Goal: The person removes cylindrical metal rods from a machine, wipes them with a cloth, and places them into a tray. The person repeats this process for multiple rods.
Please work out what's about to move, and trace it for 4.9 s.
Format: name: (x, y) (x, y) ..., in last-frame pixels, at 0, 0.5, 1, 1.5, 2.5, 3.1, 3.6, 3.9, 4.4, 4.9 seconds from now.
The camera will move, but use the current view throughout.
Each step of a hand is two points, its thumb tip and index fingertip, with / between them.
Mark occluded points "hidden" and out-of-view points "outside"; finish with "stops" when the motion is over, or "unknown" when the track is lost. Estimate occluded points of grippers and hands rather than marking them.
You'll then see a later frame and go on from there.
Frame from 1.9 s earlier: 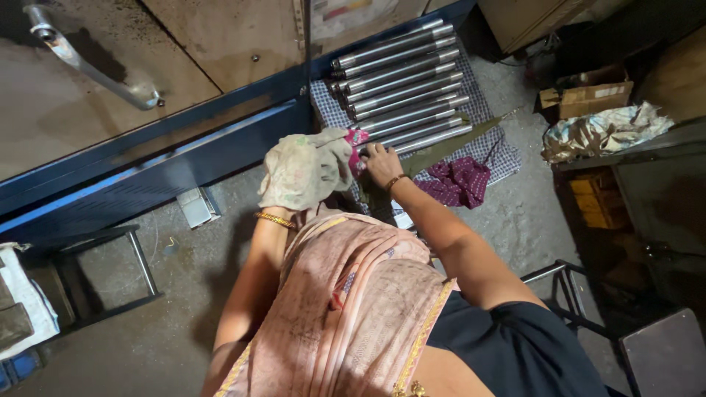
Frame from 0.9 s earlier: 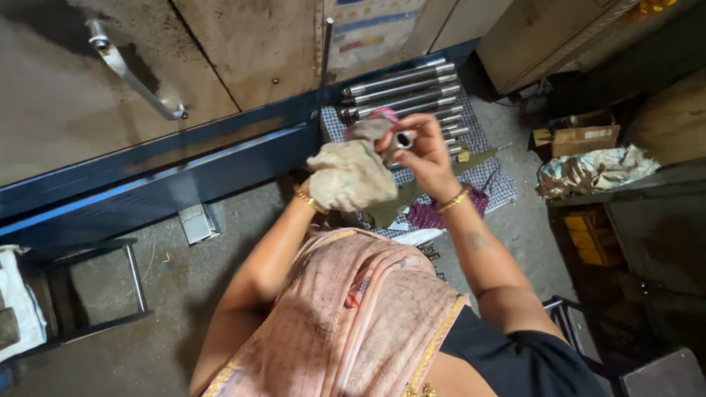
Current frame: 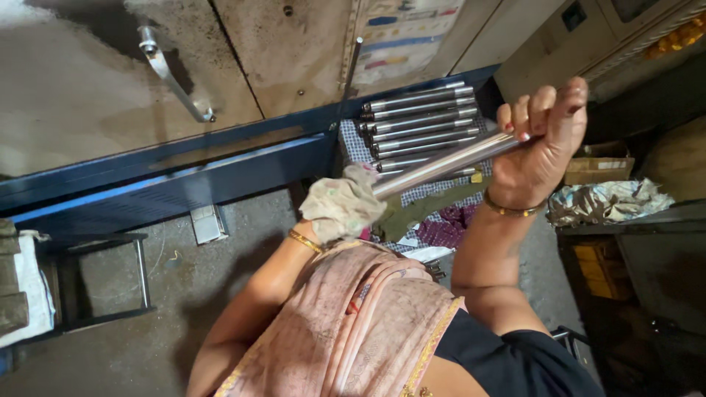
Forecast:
hollow steel tube: (441, 165) (454, 167) (422, 149) (321, 169) (303, 191) (309, 131) (261, 170) (265, 178) (234, 160) (249, 163)
beige and pink wiping rag: (344, 203) (344, 205) (337, 199) (298, 172) (350, 209) (357, 181) (336, 199) (350, 246) (340, 188) (367, 180)
left hand: (370, 211)/(373, 192) (368, 216)/(373, 195) (357, 192)/(354, 174) (333, 167)/(320, 140) (359, 215)/(356, 180) (305, 216)/(304, 193) (248, 145)/(262, 164) (260, 169)/(268, 180) (221, 134)/(229, 150) (263, 143)/(259, 156)
right hand: (578, 103)/(557, 97) (625, 111)/(606, 107) (600, 115)/(570, 124) (460, 139)/(409, 136) (399, 184)/(349, 175) (388, 185)/(387, 134) (339, 216)/(338, 181) (361, 242)/(333, 217) (338, 231)/(346, 189) (397, 164)/(381, 150)

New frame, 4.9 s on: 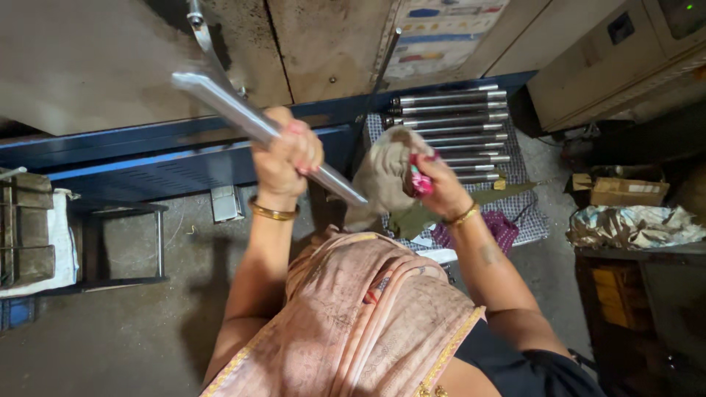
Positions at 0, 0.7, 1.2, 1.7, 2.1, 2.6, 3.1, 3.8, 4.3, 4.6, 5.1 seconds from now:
hollow steel tube: (281, 143) (381, 192) (382, 186) (357, 180) (339, 179) (348, 172) (395, 136) (385, 143) (247, 147) (137, 178) (38, 269)
beige and pink wiping rag: (392, 174) (400, 149) (485, 135) (445, 142) stops
cleaning rod with olive green cloth: (483, 198) (483, 198) (483, 198) (483, 198) (501, 187) (535, 165) (502, 122) (475, 144) (325, 167) (222, 207) (241, 259)
left hand: (297, 125)/(291, 138) (391, 207)/(380, 211) (390, 201)/(377, 201) (377, 184)/(361, 186) (362, 175)/(352, 183) (373, 172)/(359, 181) (429, 136)/(429, 107) (417, 141)/(420, 141) (257, 119)/(252, 117) (84, 148)/(96, 139) outside
right hand: (422, 162)/(407, 147) (411, 153)/(416, 136) (528, 138)/(512, 125) (452, 157)/(477, 150) (476, 194)/(498, 201) (513, 172)/(497, 182) (409, 184)/(407, 169) (398, 191)/(391, 175) (408, 197)/(408, 177) (431, 184)/(421, 165) (499, 166)/(500, 155)

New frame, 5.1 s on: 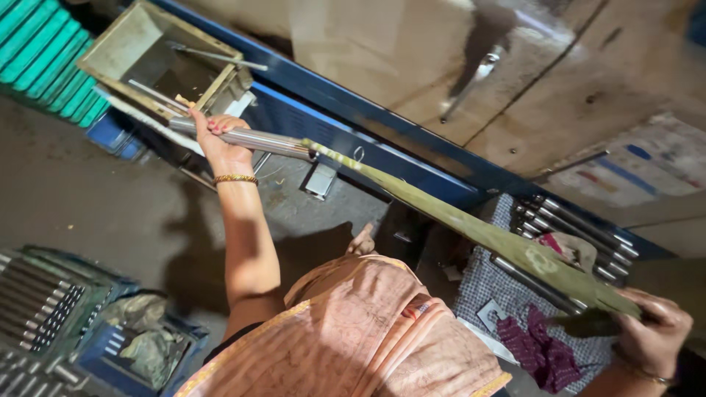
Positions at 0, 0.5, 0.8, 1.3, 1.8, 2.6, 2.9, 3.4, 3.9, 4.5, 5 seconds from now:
hollow steel tube: (243, 137) (204, 153) (195, 155) (236, 156) (307, 182) (414, 256) (414, 268) (364, 218) (400, 197) (374, 213) (300, 216)
cleaning rod with olive green cloth: (463, 224) (436, 229) (435, 235) (364, 229) (183, 71) (492, 257) (507, 306) (502, 307) (509, 301) (531, 312) (531, 312)
left hand: (179, 104)/(207, 125) (134, 121)/(163, 142) (122, 124)/(151, 140) (180, 113)/(205, 137) (313, 151)/(303, 170) (420, 262)/(422, 259) (434, 281)/(435, 278) (395, 230)/(391, 222) (410, 204)/(404, 193) (375, 219)/(374, 206) (328, 225)/(327, 207)
right hand: (615, 307)/(621, 299) (600, 312)/(598, 299) (600, 311)/(595, 300) (450, 244)/(428, 245) (384, 216)/(363, 202) (495, 241)/(491, 241) (571, 305)/(566, 303) (612, 360)/(604, 353) (609, 295)/(596, 290) (381, 217)/(373, 203) (299, 227)/(286, 204)

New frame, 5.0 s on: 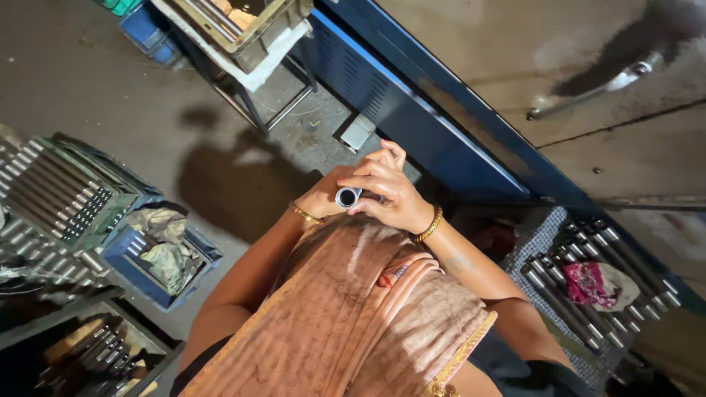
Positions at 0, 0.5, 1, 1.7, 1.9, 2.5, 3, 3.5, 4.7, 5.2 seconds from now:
hollow steel tube: (349, 193) (284, 153) (307, 158) (300, 170) (309, 169) (380, 145) (458, 212) (490, 338) (509, 350) (507, 323)
flat metal snap gauge: (498, 324) (498, 324) (498, 324) (498, 324) (498, 324) (498, 324) (498, 324) (498, 324) (504, 299) (504, 289)
left hand: (373, 205)/(375, 185) (281, 132)/(285, 129) (275, 120)/(282, 137) (314, 122)/(314, 142) (311, 122)/(312, 141) (402, 140)/(392, 145) (482, 156)/(472, 158) (495, 291)/(502, 291) (534, 295)/(517, 304) (534, 287)/(514, 292)
right hand: (349, 211)/(341, 184) (374, 155)/(371, 137) (319, 195)/(328, 161) (269, 212)/(271, 175) (287, 206)/(293, 174) (382, 190)/(404, 161) (438, 254)/(447, 251) (463, 349)/(471, 352) (487, 356)/(487, 364) (494, 340)/(496, 354)

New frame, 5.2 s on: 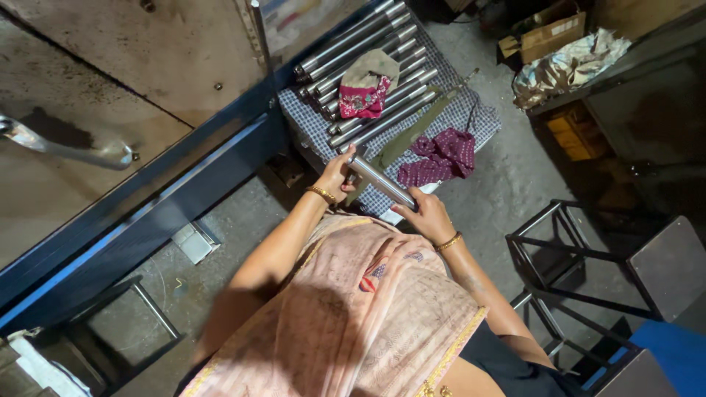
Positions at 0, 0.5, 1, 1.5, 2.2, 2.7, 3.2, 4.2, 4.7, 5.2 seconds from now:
hollow steel tube: (383, 183) (385, 185) (383, 179) (385, 175) (400, 186) (415, 182) (325, 182) (134, 352) outside outside
flat metal snap gauge: (351, 174) (353, 176) (352, 171) (356, 169) (365, 180) (390, 186) (389, 182) (389, 182) hidden hidden
left hand: (354, 143)/(356, 163) (358, 141)/(359, 159) (357, 136)/(358, 155) (359, 148)/(368, 145) (378, 154)/(369, 171) (396, 199)/(387, 187) (314, 145)/(310, 151) (70, 359)/(105, 357) outside outside
right hand: (393, 207)/(409, 203) (397, 210)/(408, 209) (393, 204)/(411, 202) (394, 196)/(413, 193) (401, 213)/(406, 209) (410, 210)/(415, 212) (339, 212)/(343, 204) (215, 327)/(213, 313) (188, 353)/(186, 340) (51, 383)/(66, 365)

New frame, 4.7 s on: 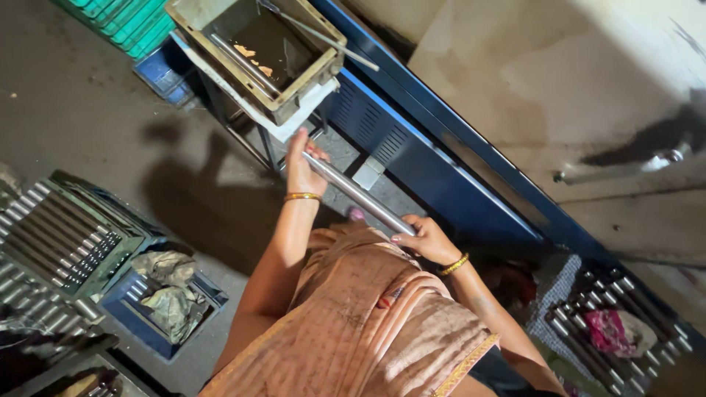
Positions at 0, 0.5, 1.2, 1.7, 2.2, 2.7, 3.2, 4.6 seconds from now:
hollow steel tube: (359, 195) (317, 107) (246, 43) (251, 58) (254, 57) (254, 57) (254, 57) hidden
left hand: (301, 128)/(301, 141) (216, 88)/(223, 101) (223, 88)/(224, 98) (240, 84)/(241, 93) (244, 84)/(245, 93) (269, 76)/(282, 80) (358, 116)/(378, 118) (673, 141)/outside
right hand: (394, 239)/(395, 232) (347, 136)/(354, 141) (256, 60)/(272, 64) (283, 85)/(282, 79) (279, 62)/(274, 54) (313, 74)/(311, 72) (430, 131)/(423, 116) outside

